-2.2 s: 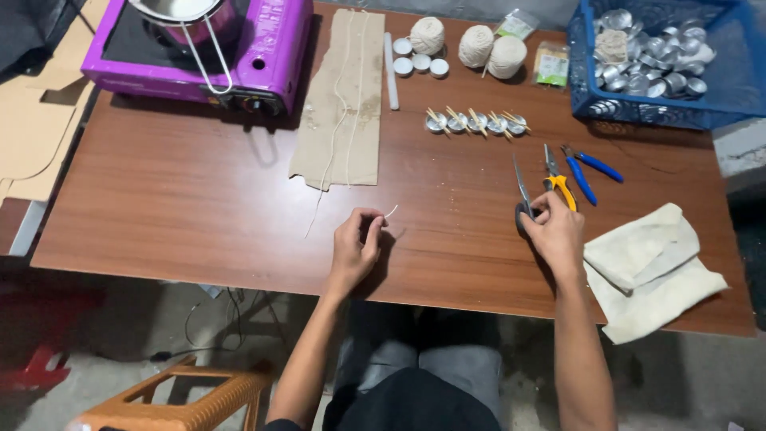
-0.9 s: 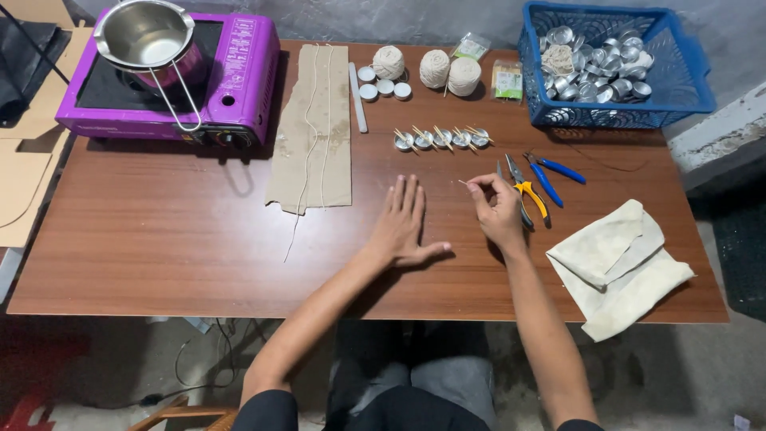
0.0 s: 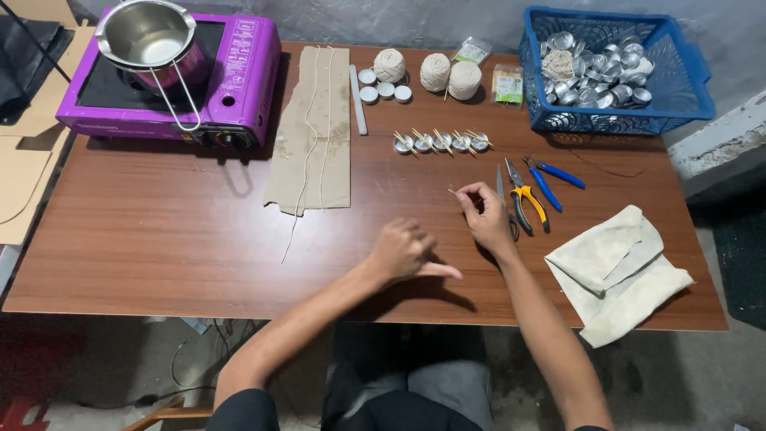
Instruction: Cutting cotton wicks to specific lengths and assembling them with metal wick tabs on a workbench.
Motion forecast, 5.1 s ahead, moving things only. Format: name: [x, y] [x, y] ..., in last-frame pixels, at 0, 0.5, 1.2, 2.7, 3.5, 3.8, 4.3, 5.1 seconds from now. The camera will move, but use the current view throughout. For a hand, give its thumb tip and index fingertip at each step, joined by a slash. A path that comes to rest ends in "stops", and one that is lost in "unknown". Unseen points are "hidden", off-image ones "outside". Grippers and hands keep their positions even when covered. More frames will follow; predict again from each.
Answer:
short white wick piece: [454, 192] [451, 189] [451, 189] [433, 199] stops
left hand: [451, 277]/[430, 248] [418, 176]/[423, 165] [424, 190]/[434, 170] [425, 201]/[422, 203] [425, 200]/[427, 194] [425, 204]/[421, 201] stops
right hand: [459, 196]/[459, 196] [427, 198]/[436, 165] [462, 178]/[465, 168] [437, 203]/[440, 201] [500, 146]/[500, 140] [503, 124]/[503, 107] [497, 120]/[506, 105] [493, 143]/[492, 133]

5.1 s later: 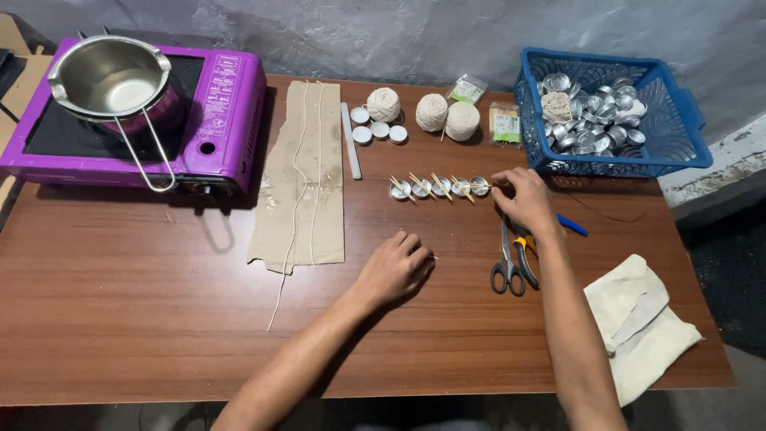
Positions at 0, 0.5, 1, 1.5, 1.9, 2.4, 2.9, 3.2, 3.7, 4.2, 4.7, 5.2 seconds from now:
toothpick packet with green label: [505, 123] [505, 123] [505, 123] [505, 123] [505, 123] [506, 117] [508, 139] [510, 146] stops
right hand: [495, 191]/[493, 180] [492, 190]/[491, 186] [490, 193]/[491, 191] [509, 169]/[504, 164] [509, 162]/[503, 147] [504, 162]/[504, 136] [505, 180]/[505, 165] [517, 183]/[512, 167] [509, 183]/[507, 169] stops

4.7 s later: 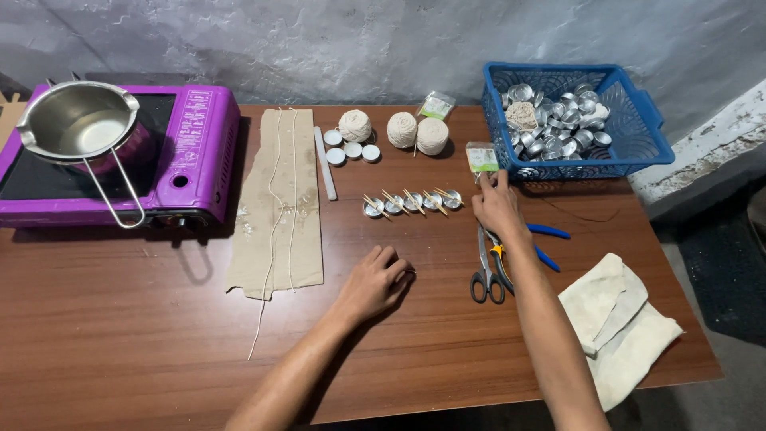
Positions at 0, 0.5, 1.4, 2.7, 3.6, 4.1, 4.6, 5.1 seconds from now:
pair of wooden toothpicks: hidden hidden hidden [488, 183] [490, 186] [494, 208] [406, 258] [404, 259]
left hand: [408, 277]/[403, 273] [409, 278]/[403, 274] [407, 281]/[403, 275] [407, 280]/[405, 274] [406, 278]/[403, 274] [409, 281]/[403, 271] [389, 264]/[395, 255] [390, 260]/[394, 254]
right hand: [482, 197]/[482, 178] [485, 195]/[485, 181] [487, 188]/[492, 191] [491, 191]/[493, 192] [495, 198]/[493, 200] [501, 229]/[504, 229] [417, 271]/[422, 262] [413, 272]/[419, 264]

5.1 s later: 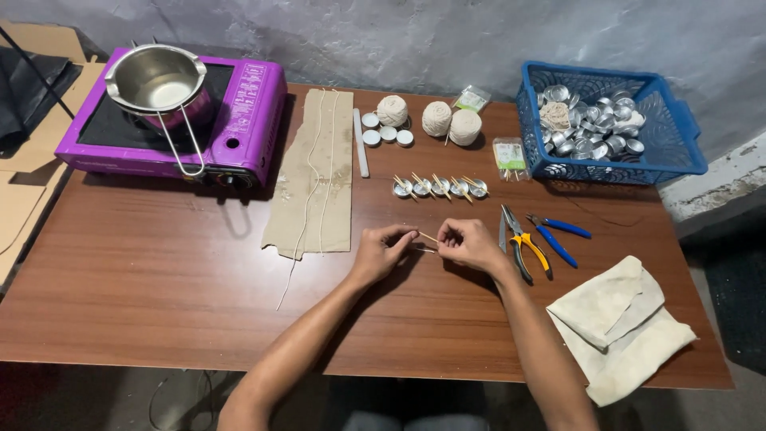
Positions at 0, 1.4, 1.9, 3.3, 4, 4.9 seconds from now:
short white wick piece: [426, 250] [426, 250] [426, 250] [421, 246] [442, 224] [426, 235]
right hand: [435, 251]/[441, 244] [435, 229]/[433, 221] [437, 227]/[437, 219] [426, 251]/[431, 247] [445, 226]/[442, 225] [429, 234]/[428, 215]

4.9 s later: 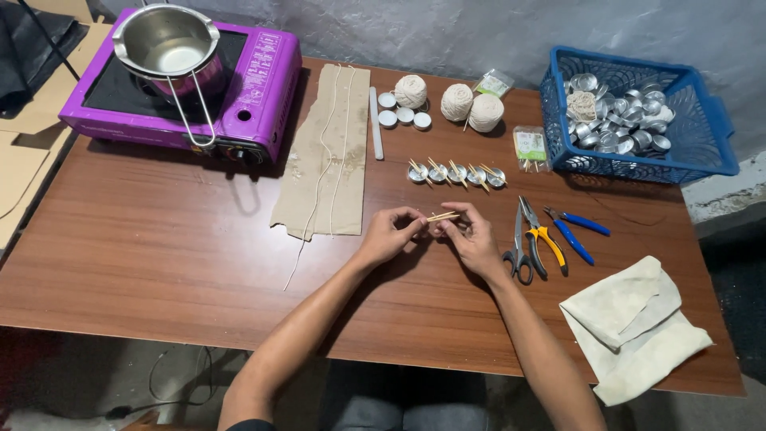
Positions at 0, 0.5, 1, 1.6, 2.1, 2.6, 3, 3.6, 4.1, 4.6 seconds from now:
right hand: [443, 222]/[443, 202] [441, 228]/[440, 212] [444, 231]/[442, 219] [440, 232]/[438, 226] [446, 234]/[442, 227] stops

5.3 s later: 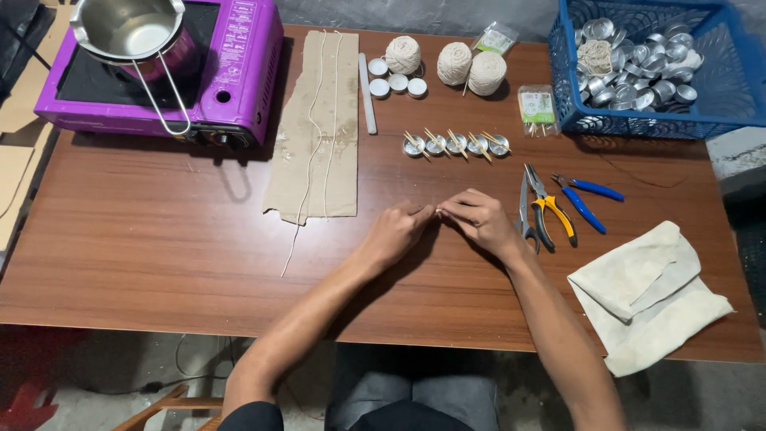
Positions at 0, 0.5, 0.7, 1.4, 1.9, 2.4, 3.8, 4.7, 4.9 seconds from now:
right hand: [442, 213]/[439, 211] [441, 214]/[437, 211] [441, 212]/[437, 210] [449, 211]/[446, 191] [480, 187]/[477, 182] [593, 169]/[592, 168] [451, 213]/[449, 193] [448, 218]/[443, 207] [448, 219]/[442, 206]

